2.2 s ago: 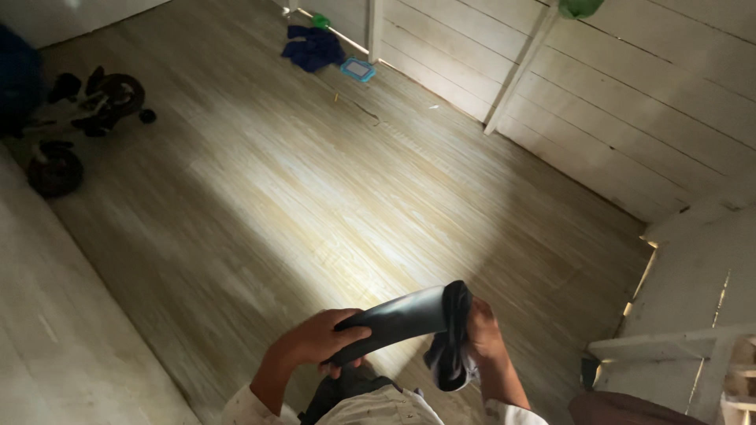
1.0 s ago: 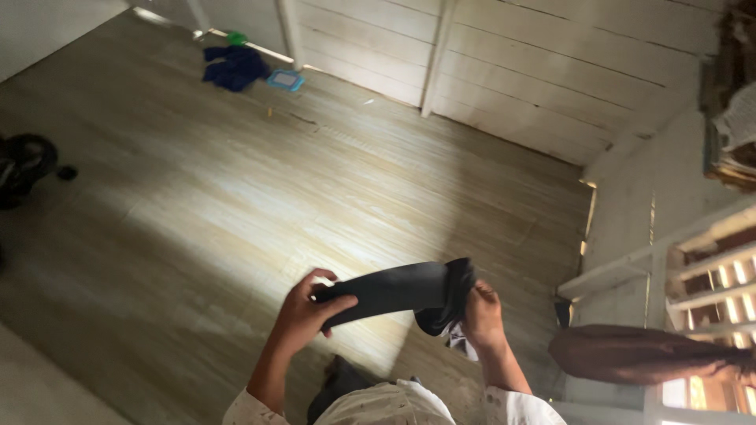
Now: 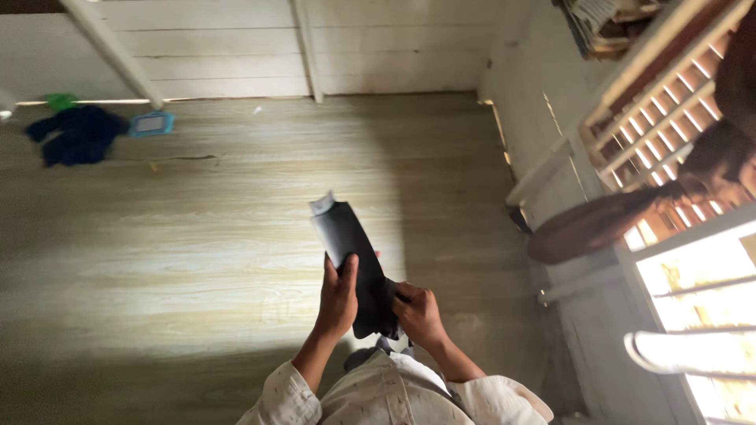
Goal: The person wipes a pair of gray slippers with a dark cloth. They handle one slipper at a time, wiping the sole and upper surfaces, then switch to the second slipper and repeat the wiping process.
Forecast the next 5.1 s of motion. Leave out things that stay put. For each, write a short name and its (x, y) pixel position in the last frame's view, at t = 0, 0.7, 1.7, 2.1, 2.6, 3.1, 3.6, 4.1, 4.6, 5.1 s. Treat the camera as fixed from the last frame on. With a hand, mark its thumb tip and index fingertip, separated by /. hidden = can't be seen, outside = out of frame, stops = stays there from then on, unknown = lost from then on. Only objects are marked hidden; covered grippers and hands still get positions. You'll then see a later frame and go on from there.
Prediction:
clean black fan blade: (354, 266) (439, 281) (498, 306) (497, 273) (493, 296) (509, 327) (507, 327) (499, 325) (501, 291) (486, 261)
dark cloth: (389, 313) (453, 312) (543, 343) (572, 306) (613, 310) (560, 299) (555, 310) (555, 310) (503, 319) (502, 329)
left hand: (352, 255)/(355, 242) (439, 283)/(433, 253) (513, 335)/(530, 281) (483, 294)/(493, 260) (501, 263)/(507, 295) (528, 279)/(537, 325) (525, 276)/(533, 330) (527, 281)/(522, 328) (514, 266)/(514, 272) (471, 220)/(489, 223)
right hand: (389, 297)/(383, 291) (459, 281)/(449, 284) (561, 310)/(541, 313) (600, 315)/(595, 301) (673, 340)/(622, 291) (569, 283)/(555, 282) (563, 291)/(550, 293) (569, 291)/(557, 284) (503, 305)/(509, 278) (496, 332)/(489, 301)

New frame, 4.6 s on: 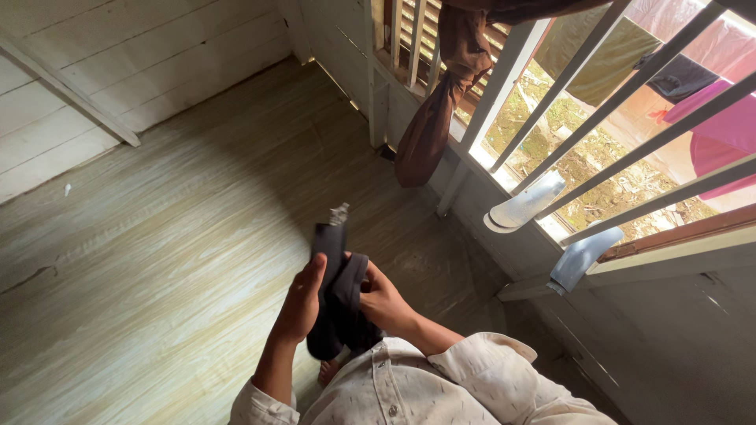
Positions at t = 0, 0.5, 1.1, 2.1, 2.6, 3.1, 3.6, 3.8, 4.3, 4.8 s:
clean black fan blade: (327, 283) (288, 270) (323, 275) (283, 262) (322, 269) (352, 296) (358, 297) (350, 296) (346, 293) (306, 259)
dark cloth: (351, 301) (352, 312) (351, 305) (365, 298) (336, 295) (364, 244) (371, 243) (367, 248) (369, 246) (347, 285)
left hand: (317, 259)/(340, 253) (240, 248)/(277, 231) (289, 258)/(334, 251) (283, 242)/(254, 235) (293, 256)/(341, 253) (335, 269)/(370, 277) (341, 269)/(375, 288) (333, 265)/(369, 280) (328, 262)/(364, 278) (277, 246)/(324, 248)
right hand: (342, 290)/(342, 259) (347, 319)/(331, 294) (343, 289)/(345, 284) (357, 314)/(341, 307) (354, 311)/(342, 301) (367, 268)/(363, 263) (372, 267)/(366, 263) (367, 280)/(361, 270) (375, 271)/(367, 261) (353, 318)/(346, 312)

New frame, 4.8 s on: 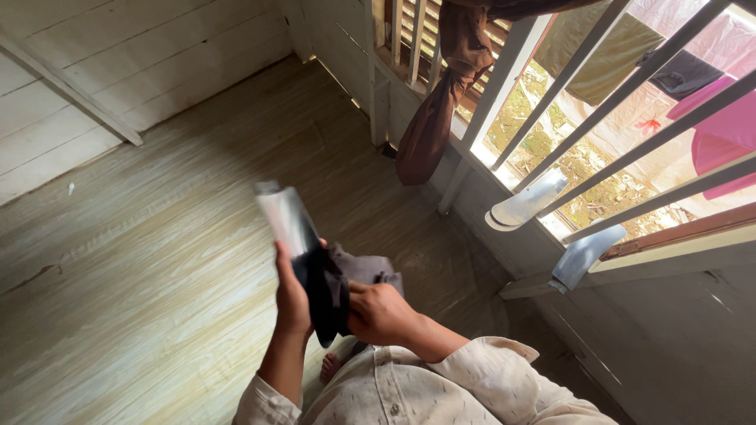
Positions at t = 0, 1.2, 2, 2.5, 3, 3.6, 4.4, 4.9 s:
clean black fan blade: (305, 257) (282, 254) (347, 268) (364, 299) (360, 318) (344, 305) (327, 280) (291, 274)
dark cloth: (346, 283) (354, 303) (367, 297) (397, 276) (393, 276) (389, 268) (354, 298) (355, 299)
left hand: (276, 245)/(322, 247) (242, 251)/(249, 225) (334, 257)/(325, 246) (357, 284)/(353, 270) (371, 298)/(359, 276) (344, 294)/(370, 286) (312, 248)/(319, 274) (249, 260)/(261, 254)
right hand: (352, 316)/(345, 311) (340, 291)/(333, 290) (358, 272)/(351, 281) (396, 240)/(385, 255) (393, 252)/(387, 260) (409, 231)/(385, 238) (348, 284)/(337, 286) (344, 290)/(339, 295)

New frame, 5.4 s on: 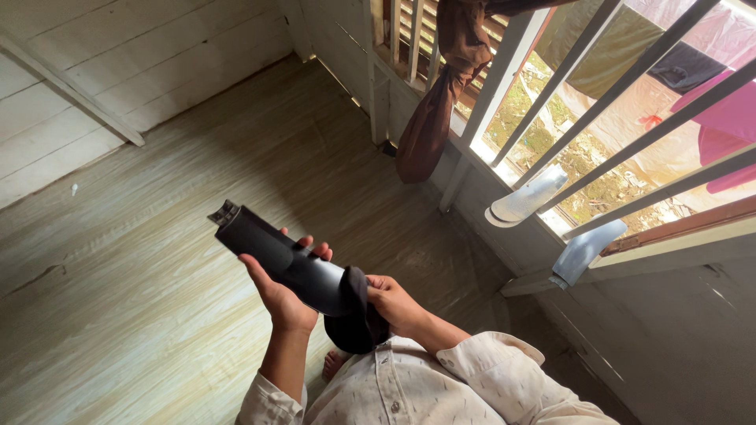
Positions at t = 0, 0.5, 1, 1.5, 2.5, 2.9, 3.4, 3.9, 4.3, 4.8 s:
clean black fan blade: (293, 269) (294, 269) (302, 269) (303, 268) (313, 266) (364, 257) (374, 259) (323, 257) (389, 271) (491, 319)
dark cloth: (358, 312) (435, 228) (426, 245) (404, 251) (336, 293) (366, 245) (392, 238) (367, 308) (447, 314) (543, 342)
left hand: (238, 260)/(285, 235) (233, 264)/(292, 239) (250, 259)/(307, 238) (257, 257)/(313, 238) (267, 243)/(315, 232) (359, 246)/(355, 231) (359, 254)/(358, 248) (291, 239)/(296, 240) (338, 248)/(322, 229) (463, 319)/(457, 332)
right hand: (354, 287)/(346, 292) (487, 215)/(435, 205) (491, 214)/(445, 209) (426, 228)/(392, 221) (351, 307)/(348, 311) (367, 244)/(357, 240) (392, 230)/(382, 227) (367, 298)/(362, 297) (452, 305)/(445, 299) (567, 319)/(559, 313)

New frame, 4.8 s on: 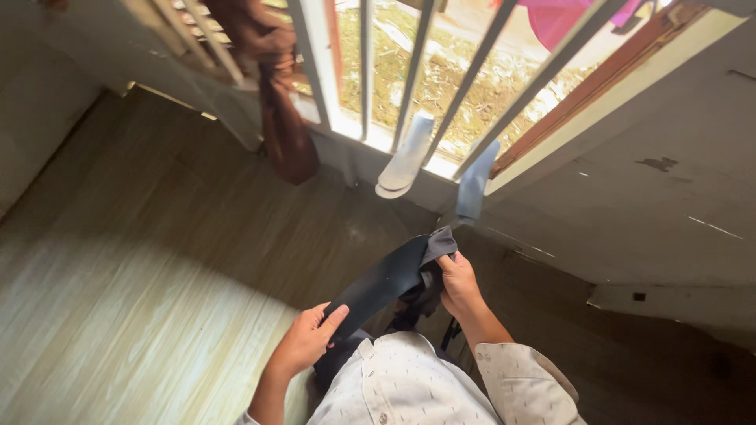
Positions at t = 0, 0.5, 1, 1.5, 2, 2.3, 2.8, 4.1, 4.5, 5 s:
clean black fan blade: (376, 287) (412, 247) (402, 224) (418, 212) (412, 200) (423, 187) stops
dark cloth: (428, 277) (454, 246) (488, 249) (488, 276) (522, 266) (516, 273) (518, 272) (469, 215) (439, 201) (413, 210)
left hand: (347, 309)/(352, 320) (385, 259)/(388, 268) (381, 250)/(371, 258) (411, 229)/(413, 217) (400, 237)/(398, 235) (418, 218)/(415, 216) (417, 215)/(408, 207) (560, 150)/(623, 150) (446, 145)/(490, 137) (326, 179)/(317, 175)
right hand: (435, 247)/(428, 244) (462, 225)/(454, 224) (519, 235)/(512, 234) (524, 261)/(517, 266) (540, 255)/(532, 256) (537, 254)/(536, 259) (538, 254)/(535, 261) (494, 201)/(489, 195) (465, 180)/(456, 178) (435, 191)/(429, 189)

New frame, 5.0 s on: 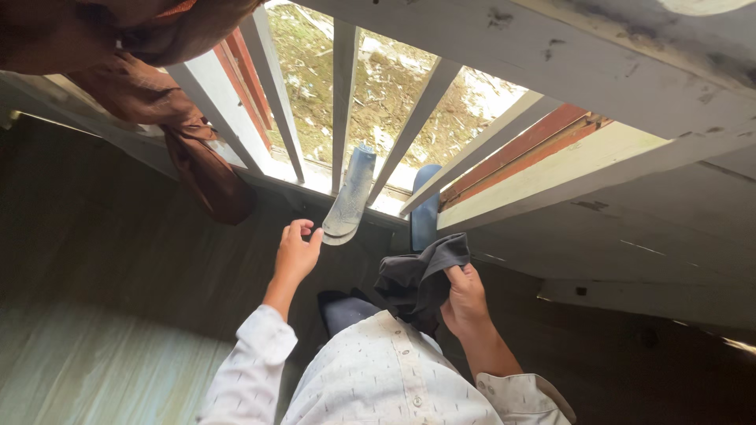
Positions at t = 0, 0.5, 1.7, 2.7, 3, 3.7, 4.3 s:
dark cloth: (419, 279) (415, 291) (410, 289) (402, 285) (397, 280) (347, 270) (325, 290)
dusty gray fan blade: (350, 194) (350, 193) (346, 204) (342, 204) (335, 213) (311, 245) (285, 276)
left hand: (321, 230)/(310, 223) (354, 230)/(332, 205) (351, 244)/(325, 222) (349, 238)/(325, 239) (341, 259)/(322, 256) (310, 313)/(289, 281) (237, 277)/(221, 256)
right hand: (444, 256)/(437, 254) (440, 275)/(432, 273) (432, 275)/(425, 274) (422, 270)/(413, 269) (414, 263)/(406, 262) (345, 245)/(335, 243) (317, 274)/(311, 277)

